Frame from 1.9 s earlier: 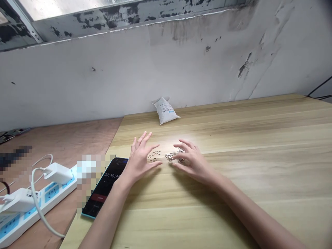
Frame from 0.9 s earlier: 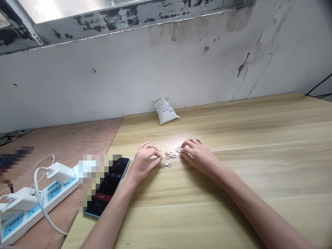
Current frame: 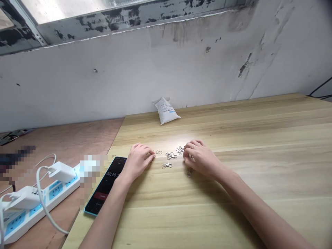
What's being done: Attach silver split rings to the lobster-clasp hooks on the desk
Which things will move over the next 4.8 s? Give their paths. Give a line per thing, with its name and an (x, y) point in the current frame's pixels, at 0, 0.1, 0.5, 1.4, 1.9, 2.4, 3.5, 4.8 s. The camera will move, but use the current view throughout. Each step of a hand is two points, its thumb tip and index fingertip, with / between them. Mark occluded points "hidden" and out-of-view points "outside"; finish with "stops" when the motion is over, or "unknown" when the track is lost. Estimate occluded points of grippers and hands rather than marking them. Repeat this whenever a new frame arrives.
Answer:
silver lobster-clasp hook: (189, 172) (193, 181) (197, 187) hidden hidden (174, 153) (172, 156) (171, 157)
silver split ring: hidden hidden hidden (160, 153) (161, 153) (163, 155) (165, 156) (169, 157)
left hand: (154, 155)/(154, 157) (155, 155)/(154, 158) (154, 153)/(155, 155) (158, 154)/(160, 156) (159, 155)/(161, 158) (163, 156)/(163, 158) (162, 157)/(164, 159) (170, 158)/(171, 156)
right hand: (187, 156)/(186, 159) (188, 155)/(187, 159) (201, 185)/(199, 186) (182, 153)/(180, 156) (182, 153)/(181, 158) (175, 152)/(175, 156) (174, 158)/(175, 160) (171, 158)/(168, 161)

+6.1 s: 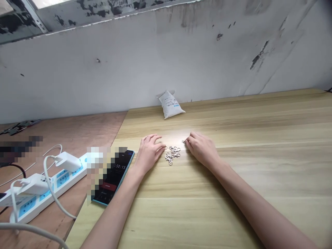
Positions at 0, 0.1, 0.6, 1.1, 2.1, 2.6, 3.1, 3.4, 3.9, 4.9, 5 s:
silver lobster-clasp hook: (184, 142) (184, 142) (184, 143) (178, 145) (175, 148) (175, 148) (175, 150) (175, 150) (177, 147) (175, 151) (176, 152)
left hand: (164, 148)/(166, 147) (164, 148)/(166, 147) (166, 149)/(166, 149) (169, 148)/(171, 148) (169, 151)/(171, 151) (169, 151)/(171, 152) (169, 150)/(172, 150) (171, 152)/(175, 153) (171, 151)/(171, 151) (168, 153)/(168, 154) (168, 153)/(169, 154)
right hand: (187, 140)/(190, 145) (187, 140)/(189, 145) (185, 143)/(187, 146) (183, 146)/(182, 148) (179, 150)/(179, 152) (178, 152)/(179, 155) (177, 153)/(177, 155) (178, 152)/(178, 156) (180, 149)/(180, 152) (179, 153)/(178, 155) (179, 153)/(179, 155)

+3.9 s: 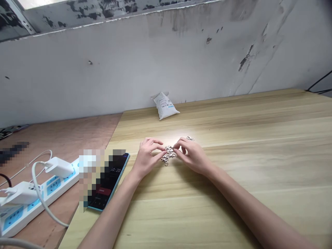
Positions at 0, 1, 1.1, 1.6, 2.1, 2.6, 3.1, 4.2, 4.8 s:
right hand: (175, 150)/(175, 152) (174, 154)/(173, 156) (175, 153)/(174, 155) (175, 151)/(174, 154) (175, 151)/(174, 153) (177, 149)/(176, 155) (171, 151)/(168, 154) (168, 150)/(170, 163) (169, 154)/(170, 161)

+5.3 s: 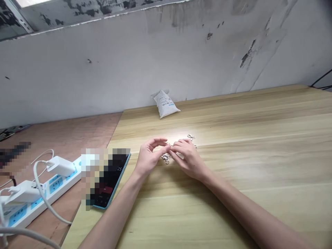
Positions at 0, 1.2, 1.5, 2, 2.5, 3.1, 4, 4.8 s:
silver lobster-clasp hook: hidden hidden hidden hidden hidden (189, 135) (184, 136) (178, 142)
silver split ring: hidden hidden hidden hidden hidden (162, 147) (166, 145) (172, 148)
left hand: (171, 148)/(168, 142) (169, 149)/(171, 149) (171, 148)/(172, 149) (168, 145)/(169, 146) (159, 147)/(160, 144) (157, 147)/(158, 146) (165, 149)/(167, 146) (171, 150)/(174, 148)
right hand: (169, 151)/(171, 158) (176, 145)/(177, 154) (177, 145)/(178, 154) (177, 143)/(179, 153) (175, 150)/(177, 159) (192, 137)/(190, 136) (187, 139)/(184, 139) (183, 143)/(179, 145)

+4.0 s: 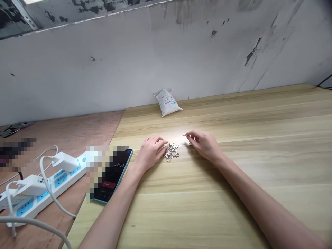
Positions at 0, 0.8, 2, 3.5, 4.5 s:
silver lobster-clasp hook: (185, 135) (179, 141) (177, 146) (176, 146) (175, 145)
left hand: (166, 147)/(169, 144) (172, 148)/(176, 147) (166, 144)/(168, 143) (170, 147)/(170, 148) (169, 146)/(169, 146)
right hand: (189, 137)/(186, 138) (185, 142)/(181, 143) (181, 146)/(178, 149) (178, 146)/(177, 151) (176, 146)/(175, 151)

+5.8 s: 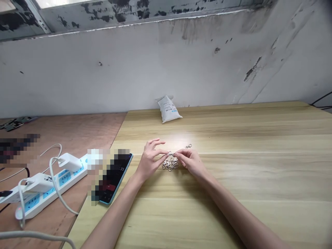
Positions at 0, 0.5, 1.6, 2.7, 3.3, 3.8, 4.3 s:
silver lobster-clasp hook: (189, 146) (189, 146) (187, 146) (174, 151) (172, 153) (173, 152) (174, 150)
silver split ring: hidden hidden (156, 147) (169, 153) (169, 153) (169, 153) (166, 151)
left hand: (167, 155)/(169, 154) (157, 153)/(158, 147) (155, 148)/(156, 150) (168, 155)/(170, 155) (167, 154)/(168, 155) (168, 154)/(170, 156) (166, 151)/(167, 153)
right hand: (173, 153)/(173, 158) (174, 159)/(171, 161) (189, 145)/(188, 147) (179, 154)/(175, 154) (177, 153)/(175, 153) (176, 152)/(176, 156) (177, 150)/(177, 153)

